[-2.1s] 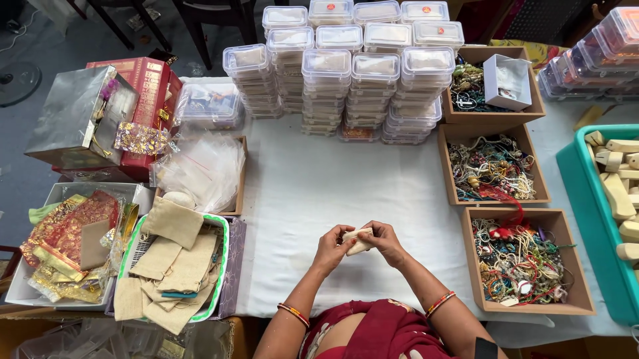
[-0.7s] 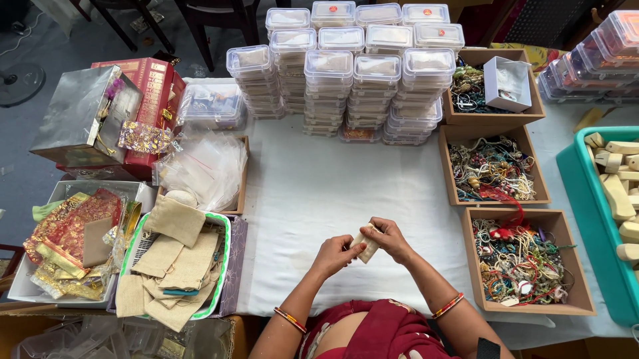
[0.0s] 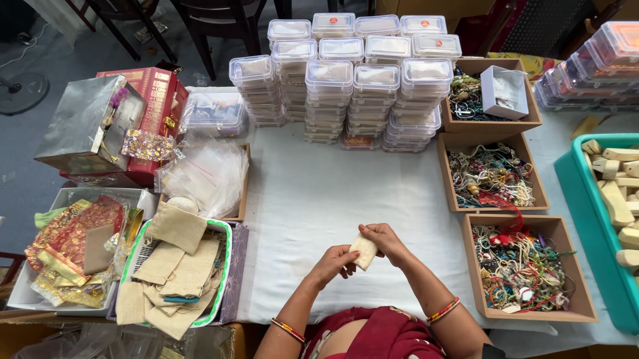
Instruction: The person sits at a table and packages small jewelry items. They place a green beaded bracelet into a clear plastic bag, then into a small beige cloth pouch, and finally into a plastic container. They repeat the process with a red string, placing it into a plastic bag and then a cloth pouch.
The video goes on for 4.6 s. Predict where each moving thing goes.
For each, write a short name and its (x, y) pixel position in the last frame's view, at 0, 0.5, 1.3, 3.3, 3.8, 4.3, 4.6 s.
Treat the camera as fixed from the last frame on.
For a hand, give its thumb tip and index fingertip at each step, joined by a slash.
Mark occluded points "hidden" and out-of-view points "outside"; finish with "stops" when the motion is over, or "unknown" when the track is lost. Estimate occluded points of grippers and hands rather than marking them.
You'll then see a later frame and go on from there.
small beige cloth pouch: (363, 251) (370, 257) (357, 236) (387, 242) (385, 242) (383, 243) (385, 235)
left hand: (359, 251)/(359, 260) (373, 273)/(373, 264) (357, 244)/(347, 219) unknown
right hand: (360, 224)/(361, 241) (363, 236)/(368, 249) (358, 256)/(356, 243) (395, 235)/(395, 236) (393, 236)/(393, 237) (391, 236)/(391, 236) (394, 231)/(394, 229)

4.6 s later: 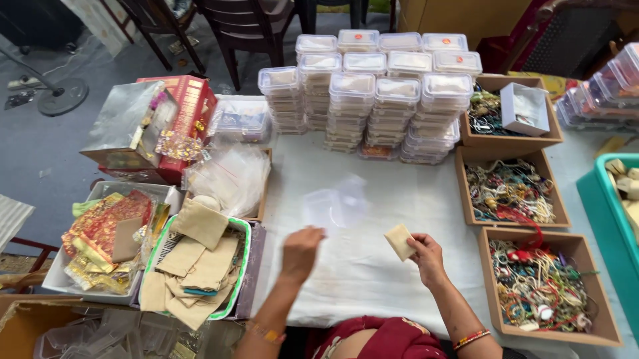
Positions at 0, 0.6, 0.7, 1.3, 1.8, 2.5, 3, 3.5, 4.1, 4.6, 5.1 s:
small beige cloth pouch: (400, 241) (381, 233) (375, 235) (368, 249) (372, 249) hidden hidden hidden hidden hidden hidden
clear plastic container with red sticker: (334, 206) (371, 236) (371, 239) (371, 245) (374, 246) (378, 249) (378, 251) (401, 86) (395, 76) stops
left hand: (321, 237)/(318, 234) (360, 254)/(354, 238) (359, 255)/(353, 244) (373, 268)/(363, 246) (366, 254)/(345, 218) (369, 267)/(366, 244) (374, 268)/(367, 239) (365, 257)/(354, 230) (362, 255)/(353, 231) (356, 250)/(349, 227) (353, 249)/(346, 226)
right hand: (409, 238)/(410, 237) (391, 236)/(392, 231) (383, 237)/(383, 231) (376, 249)/(379, 244) (381, 251)/(406, 211) (391, 266)/(386, 239) (388, 263)/(384, 239) (402, 107)/(408, 78) (412, 128)/(423, 98) (530, 246)/(537, 236) (510, 255)/(503, 246)

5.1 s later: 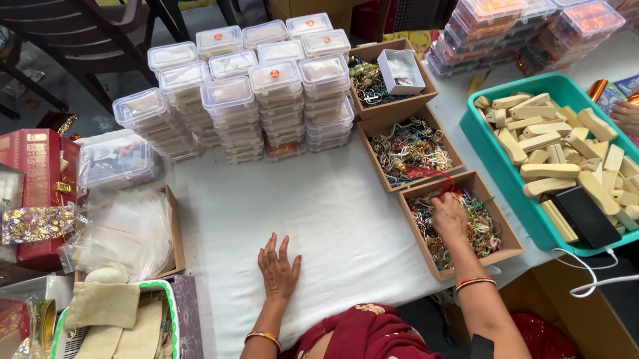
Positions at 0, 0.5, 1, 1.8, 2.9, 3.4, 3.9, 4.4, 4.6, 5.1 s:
red string: hidden hidden hidden hidden (397, 204) (312, 233) (320, 234) (309, 234) stops
left hand: (300, 256)/(285, 236) (266, 241)/(239, 229) (261, 244)/(238, 232) (340, 273)/(336, 238) (310, 255)/(295, 234) (307, 268)/(310, 249) (263, 263)/(265, 268) (269, 264)/(244, 245) (267, 267)/(244, 247) (266, 269)/(240, 248)
right hand: (437, 208)/(430, 201) (441, 201)/(441, 194) (462, 196)/(463, 179) (461, 209)/(455, 198) (400, 201)/(397, 199) (332, 212)/(328, 210) (374, 212)/(375, 212) (331, 234)/(333, 209) (309, 256)/(310, 226) (305, 243)/(310, 212)

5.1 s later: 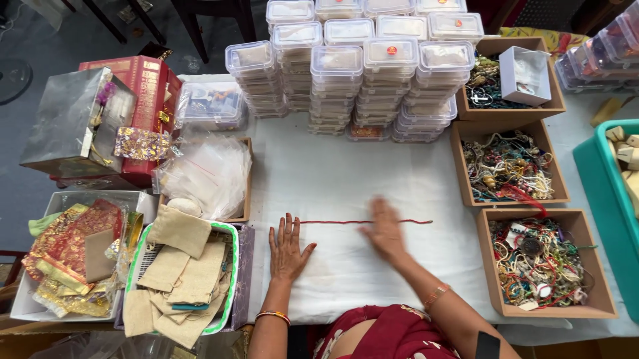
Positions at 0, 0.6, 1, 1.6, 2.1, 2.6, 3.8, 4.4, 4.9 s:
red string: (361, 221) (362, 223) (372, 221) (367, 219) (373, 228) (371, 228) (372, 230) (371, 229) (365, 231)
left hand: (316, 244)/(297, 216) (314, 241)/(297, 217) (314, 244)/(302, 219) (311, 241)/(301, 224) (299, 228)/(300, 223) (355, 225)/(357, 211) (345, 239)/(341, 227) (340, 230)/(339, 226) (335, 233)/(339, 230)
right hand: (359, 230)/(372, 201) (422, 230)/(424, 218) (441, 213)/(441, 210) (360, 249)/(362, 218) (446, 228)/(449, 226) (385, 221)/(384, 216) (400, 231)/(402, 217) (410, 226)/(404, 228) (399, 228)/(390, 223)

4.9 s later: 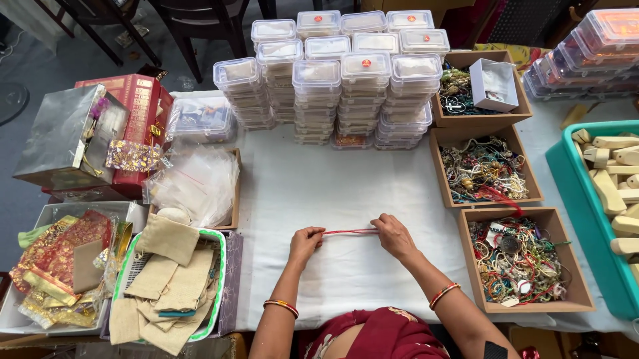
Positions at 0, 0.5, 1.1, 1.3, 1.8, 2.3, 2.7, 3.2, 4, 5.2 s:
red string: (350, 231) (348, 234) (337, 237) (350, 234) (342, 235) (348, 238) (348, 235) (351, 236) (360, 237) (349, 222)
left hand: (322, 235)/(326, 232) (321, 237)/(321, 235) (318, 240)/(318, 236) (318, 240)/(318, 237) (316, 239)/(317, 235) (314, 244)/(315, 242) (312, 246)/(314, 245) (328, 244)/(321, 230) (336, 246)/(335, 243) (350, 241)/(343, 217)
right hand: (383, 227)/(374, 223) (374, 241)/(372, 228) (342, 261)/(340, 231) (379, 249)/(382, 222) (356, 253)/(357, 225) (381, 238)/(381, 236) (383, 227)/(379, 227) (377, 228)/(383, 220) (387, 236)/(389, 234) (350, 243)/(351, 218)

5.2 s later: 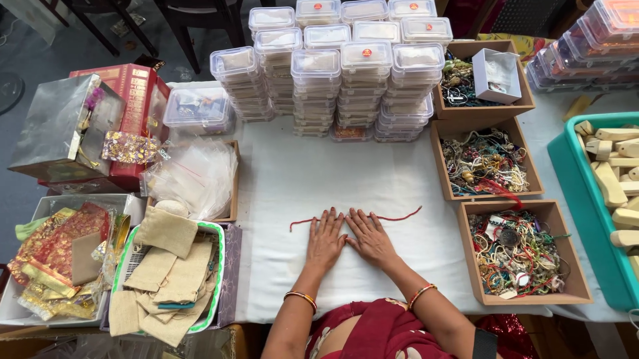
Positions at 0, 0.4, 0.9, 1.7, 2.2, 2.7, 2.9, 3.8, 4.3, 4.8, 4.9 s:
red string: (347, 217) (352, 218) (356, 233) (356, 230) (341, 230) (352, 232) (350, 228) (361, 239) (370, 232) (349, 224) (348, 223)
left hand: (348, 236)/(342, 212) (308, 234)/(295, 211) (287, 229)/(286, 224) (297, 235)/(295, 224) (280, 232)/(279, 233) (282, 224)/(279, 219) (298, 222)/(286, 210) (280, 239)/(280, 237) (309, 239)/(306, 236) (288, 224)/(275, 217) (310, 227)/(295, 210)
right hand: (348, 238)/(350, 213) (401, 228)/(407, 205) (423, 222)/(422, 222) (414, 235)/(417, 222) (401, 239)/(405, 231) (420, 215)/(424, 211) (399, 219)/(415, 202) (420, 225)/(420, 227) (436, 226)/(435, 220) (406, 216)/(419, 206) (380, 222)/(392, 202)

